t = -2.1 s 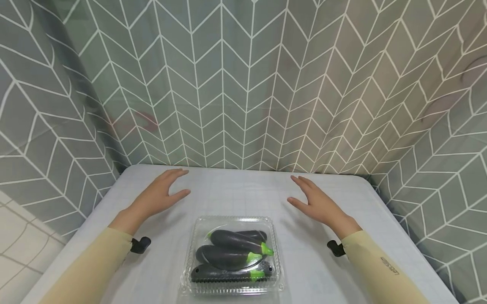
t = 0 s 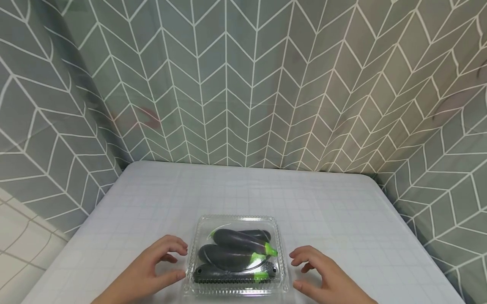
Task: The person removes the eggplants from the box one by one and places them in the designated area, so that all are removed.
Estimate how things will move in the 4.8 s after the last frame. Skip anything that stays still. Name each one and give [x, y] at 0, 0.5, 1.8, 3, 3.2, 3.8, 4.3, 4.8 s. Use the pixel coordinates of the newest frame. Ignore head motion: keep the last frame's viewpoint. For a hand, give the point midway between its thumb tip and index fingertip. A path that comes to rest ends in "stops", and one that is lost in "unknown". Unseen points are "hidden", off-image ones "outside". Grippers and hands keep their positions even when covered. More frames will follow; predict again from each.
clear plastic clamshell box lid: [235, 252] [235, 252] [236, 252] [237, 250] [237, 250] [236, 250] [237, 242] [236, 217]
left hand: [182, 267] [181, 288] [179, 298] [183, 291] [185, 290] [181, 294] [180, 287] [179, 236]
right hand: [293, 277] [289, 294] [286, 300] [285, 295] [285, 294] [285, 296] [289, 284] [288, 246]

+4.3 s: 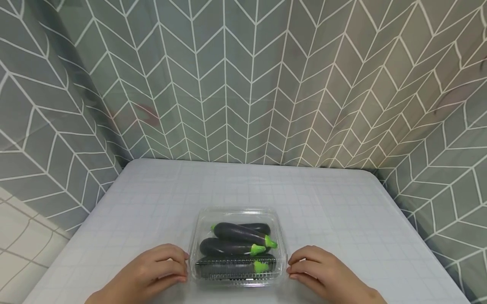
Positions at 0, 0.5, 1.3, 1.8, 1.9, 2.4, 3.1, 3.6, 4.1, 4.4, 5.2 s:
clear plastic clamshell box lid: [237, 239] [236, 214] [238, 184] [238, 178] [238, 178] [237, 182] [237, 187] stops
left hand: [181, 285] [179, 234] [187, 178] [197, 175] [198, 175] [202, 179] [204, 185] [204, 185] [197, 192] [193, 201] [191, 229]
right hand: [289, 281] [288, 242] [283, 177] [276, 165] [274, 168] [268, 182] [267, 188] stops

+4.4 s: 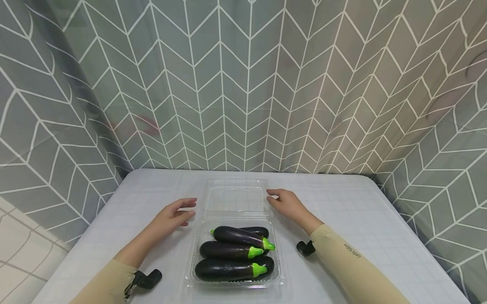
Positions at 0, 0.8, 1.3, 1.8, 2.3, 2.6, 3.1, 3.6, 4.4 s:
left hand: [192, 209] [190, 236] [192, 246] stops

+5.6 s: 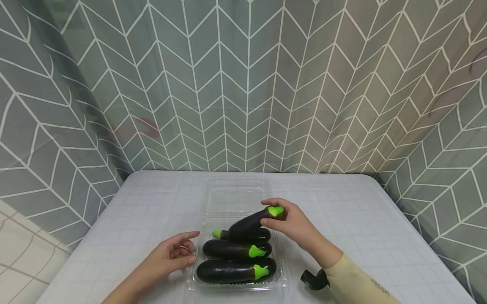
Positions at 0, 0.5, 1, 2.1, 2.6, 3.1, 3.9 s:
dark purple eggplant with green stem: [254, 222] [261, 216] [269, 212] [293, 215] [302, 215] [303, 213] [299, 211]
right hand: [260, 214] [271, 204] [278, 196] [295, 193] [301, 194] [302, 192] [297, 192]

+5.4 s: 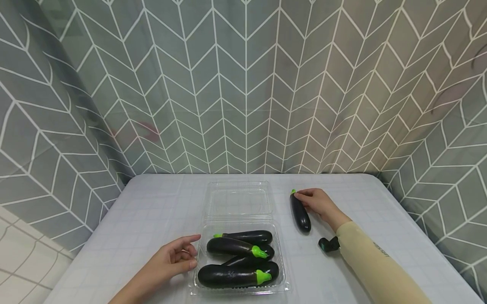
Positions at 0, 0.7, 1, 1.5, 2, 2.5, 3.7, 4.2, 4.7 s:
right hand: [296, 195] [297, 195] [297, 194] [298, 194] [300, 186] [284, 193] [248, 234] [241, 244] [240, 251]

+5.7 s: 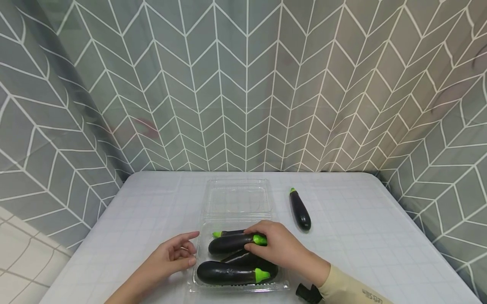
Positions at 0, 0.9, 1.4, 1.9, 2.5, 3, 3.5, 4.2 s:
dark purple eggplant with green stem: [237, 243] [246, 224] [253, 220] [268, 219] [287, 215] [305, 210] [320, 207] [323, 209]
right hand: [243, 243] [255, 214] [264, 204] [274, 198] [291, 193] [310, 188] [322, 185] [323, 189]

